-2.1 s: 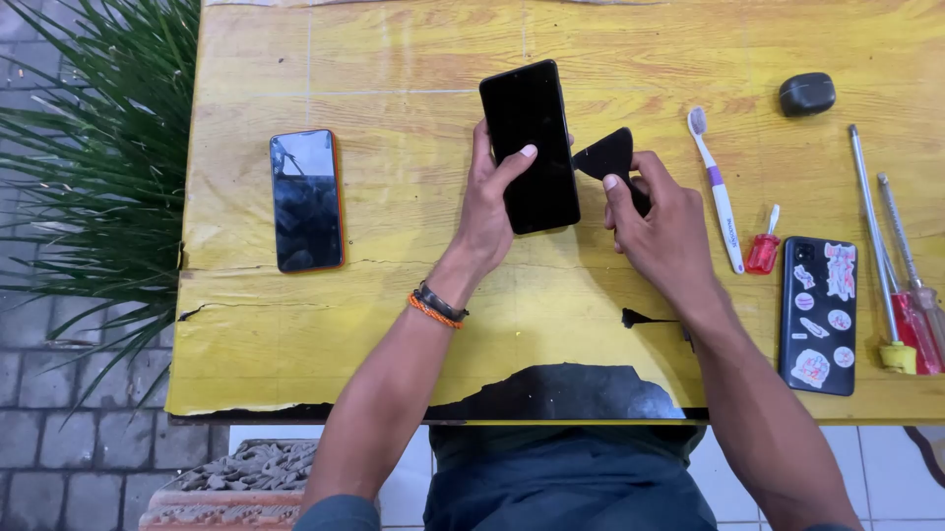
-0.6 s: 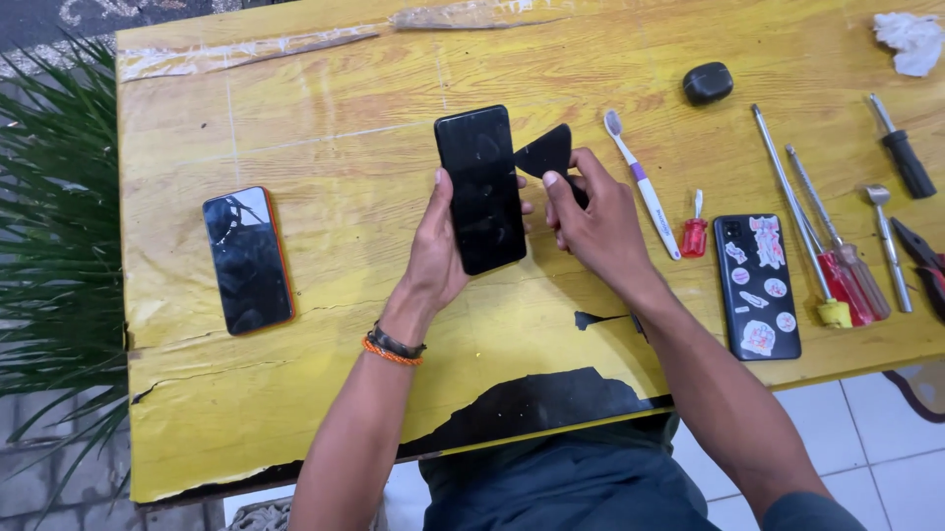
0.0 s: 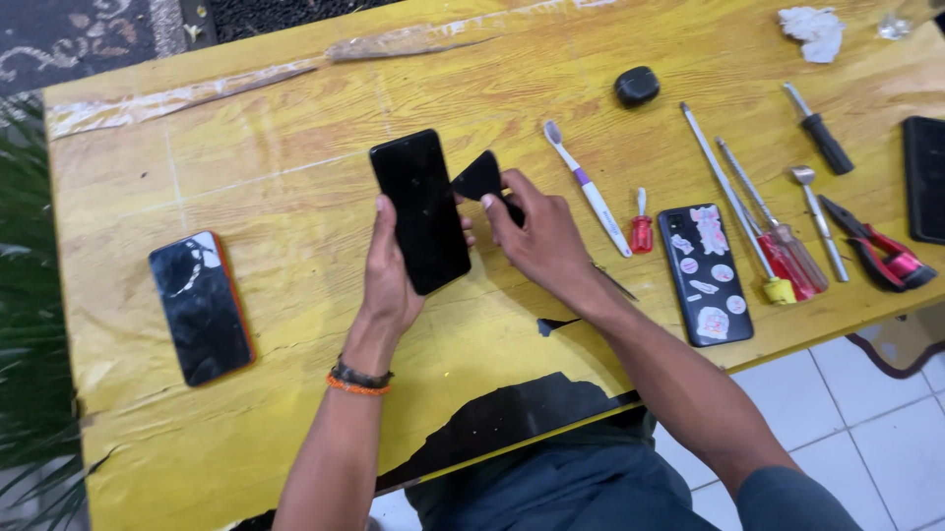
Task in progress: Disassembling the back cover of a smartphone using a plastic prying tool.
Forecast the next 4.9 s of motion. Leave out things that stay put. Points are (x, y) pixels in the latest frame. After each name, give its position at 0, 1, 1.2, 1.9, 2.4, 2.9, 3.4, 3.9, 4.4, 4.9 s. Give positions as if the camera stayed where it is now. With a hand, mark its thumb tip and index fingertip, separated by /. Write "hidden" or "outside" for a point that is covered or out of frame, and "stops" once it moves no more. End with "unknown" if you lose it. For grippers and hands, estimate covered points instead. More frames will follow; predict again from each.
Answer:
black smartphone with loose screen panel: (421, 211) (416, 219) (416, 217) (414, 222) (416, 220) (424, 225) (435, 228) (433, 226) (423, 219) (416, 216)
black plastic prying tool: (486, 184) (483, 206) (485, 206) (487, 212) (484, 209) (484, 210) (491, 197) (483, 204) (473, 212) (463, 222)
left hand: (379, 197)/(447, 190) (378, 202)/(440, 196) (373, 202)/(440, 196) (366, 205)/(433, 201) (369, 203)/(430, 198) (380, 205)/(443, 188) (392, 210)/(456, 193) (384, 207)/(453, 200) (371, 202)/(430, 184) (367, 202)/(416, 194)
right hand: (495, 209)/(489, 209) (477, 213)/(477, 230) (477, 212)/(477, 230) (475, 218)/(479, 229) (477, 217)/(479, 235) (476, 220)/(480, 239) (481, 205)/(483, 209) (476, 211)/(481, 221) (470, 226)/(474, 212) (462, 242)/(463, 226)

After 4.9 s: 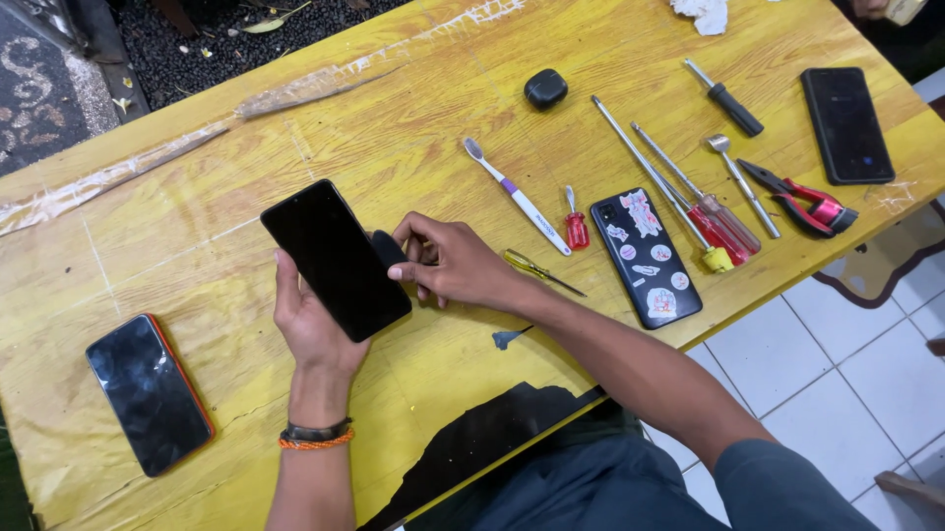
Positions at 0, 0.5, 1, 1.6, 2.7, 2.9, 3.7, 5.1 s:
black smartphone with loose screen panel: (337, 260) (319, 258) (319, 261) (314, 259) (319, 259) (318, 258) (309, 265) (282, 262)
black plastic prying tool: (390, 254) (383, 265) (385, 269) (382, 271) (402, 270) (402, 268) (404, 271) (382, 268)
left hand: (284, 255)/(330, 238) (265, 260)/(318, 241) (263, 262)/(315, 241) (256, 258)/(312, 232) (259, 253)/(319, 230) (260, 253)/(324, 230) (255, 256)/(317, 236) (222, 262)/(283, 234)
right hand: (392, 274)/(392, 257) (389, 284)/(382, 257) (390, 294)/(403, 285) (390, 285)/(401, 274) (405, 275)/(415, 274) (404, 272)/(415, 271) (411, 278)/(423, 275) (387, 276)/(400, 277)

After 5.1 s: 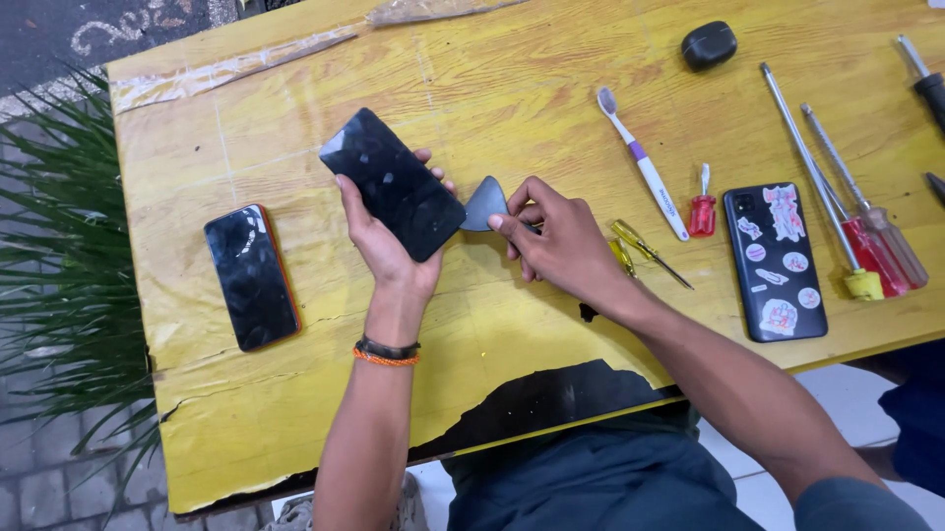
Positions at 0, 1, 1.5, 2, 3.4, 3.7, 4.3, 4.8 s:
black smartphone with loose screen panel: (394, 184) (411, 186) (425, 190) (408, 187) (420, 190) (409, 188) (432, 188) (454, 197)
black plastic prying tool: (493, 211) (496, 205) (503, 197) (511, 198) (502, 200) (510, 201) (492, 207) (515, 172)
left hand: (340, 172)/(400, 155) (390, 171)/(431, 161) (409, 172)/(453, 170) (389, 168)/(431, 163) (403, 170)/(450, 165) (388, 167)/(429, 161) (410, 173)/(450, 165) (457, 191)/(471, 182)
right hand: (497, 221)/(508, 224) (496, 212)/(510, 218) (509, 205)/(517, 206) (526, 210)/(529, 210) (510, 209)/(513, 205) (526, 212)/(529, 212) (504, 224)/(503, 222) (522, 187)/(528, 192)

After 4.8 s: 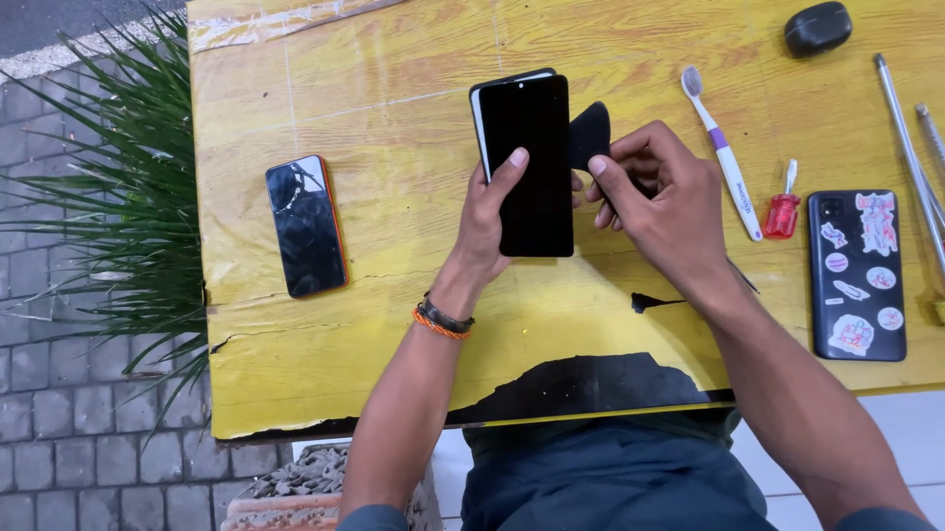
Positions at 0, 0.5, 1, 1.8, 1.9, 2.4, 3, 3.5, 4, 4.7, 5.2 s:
black smartphone with loose screen panel: (526, 164) (532, 165) (540, 166) (542, 168) (545, 167) (549, 167) (537, 163) (509, 167) (510, 172) (511, 171) (520, 171)
black plastic prying tool: (594, 145) (604, 142) (617, 150) (616, 152) (618, 151) (618, 152) (629, 117) (584, 212) (581, 237) (577, 244) (582, 231)
left hand: (532, 157)/(545, 150) (508, 146)/(564, 143) (497, 138)/(560, 123) (494, 131)/(546, 117) (497, 129)/(551, 116) (505, 126)/(574, 117) (507, 138)/(569, 146) (481, 129)/(543, 146) (485, 132)/(525, 142) (488, 133)/(511, 144) (498, 133)/(512, 142)
right hand: (599, 161)/(604, 166) (599, 151)/(607, 141) (578, 172)/(585, 163) (587, 164)/(589, 158) (588, 157)/(588, 152) (590, 159)/(587, 151) (606, 137)/(595, 117) (610, 224)/(575, 208) (602, 236)/(566, 228) (629, 240)/(563, 234) (598, 239)/(570, 224)

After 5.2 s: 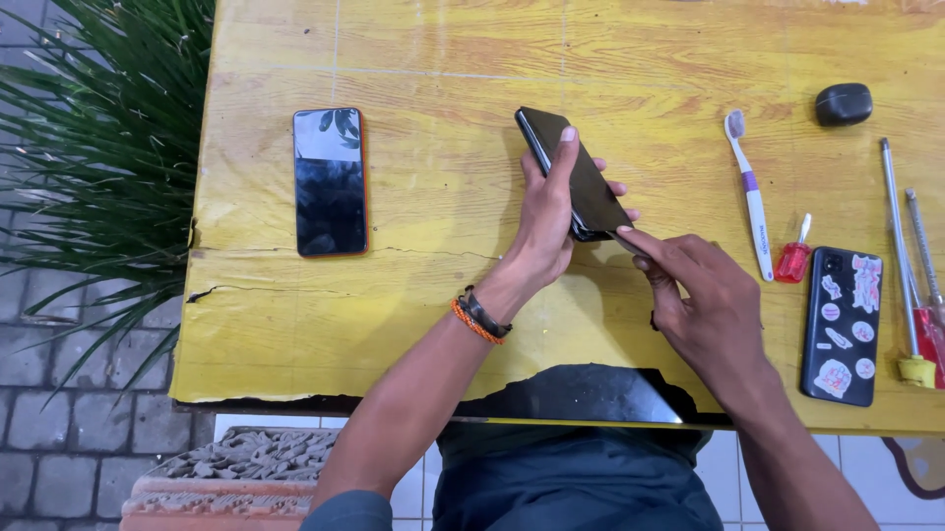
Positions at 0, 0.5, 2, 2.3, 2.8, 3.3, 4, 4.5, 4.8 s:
black smartphone with loose screen panel: (573, 174) (575, 176) (573, 175) (580, 178) (575, 177) (576, 174) (609, 181) (606, 166) (605, 158)
black plastic prying tool: (632, 243) (634, 246) (637, 249) (629, 254) (631, 247) (634, 253) (673, 234) (659, 209) (657, 199)
left hand: (571, 131)/(564, 145) (580, 136)/(563, 147) (589, 131)/(561, 146) (602, 137)/(562, 151) (590, 135)/(556, 151) (594, 137)/(558, 144) (611, 145)/(618, 143) (550, 122)/(650, 151) (551, 132)/(640, 141)
right hand: (644, 253)/(624, 234) (644, 257)/(626, 235) (648, 261)/(632, 236) (637, 260)/(620, 237) (646, 255)/(631, 222) (643, 272)/(640, 206) (665, 261)/(663, 254) (670, 220)/(694, 224) (669, 211)/(691, 218)

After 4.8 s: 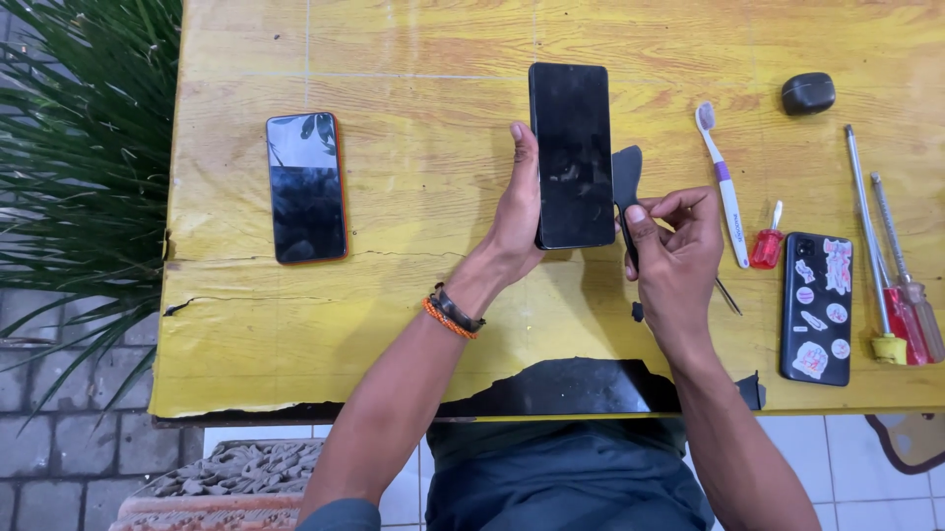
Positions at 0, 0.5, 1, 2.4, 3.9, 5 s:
black smartphone with loose screen panel: (573, 156) (573, 160) (581, 166) (575, 163) (559, 167) (544, 165)
black plastic prying tool: (628, 195) (626, 185) (633, 156) (654, 142) (595, 258) (592, 266)
left hand: (518, 133)/(607, 139) (527, 131)/(604, 157) (537, 133)/(617, 169) (537, 129)/(611, 168) (516, 146)/(578, 157) (534, 153)/(511, 114)
right hand: (640, 206)/(661, 212) (643, 196)/(665, 209) (648, 167)/(671, 180) (664, 144)/(658, 173) (600, 243)/(587, 258) (590, 259)/(597, 245)

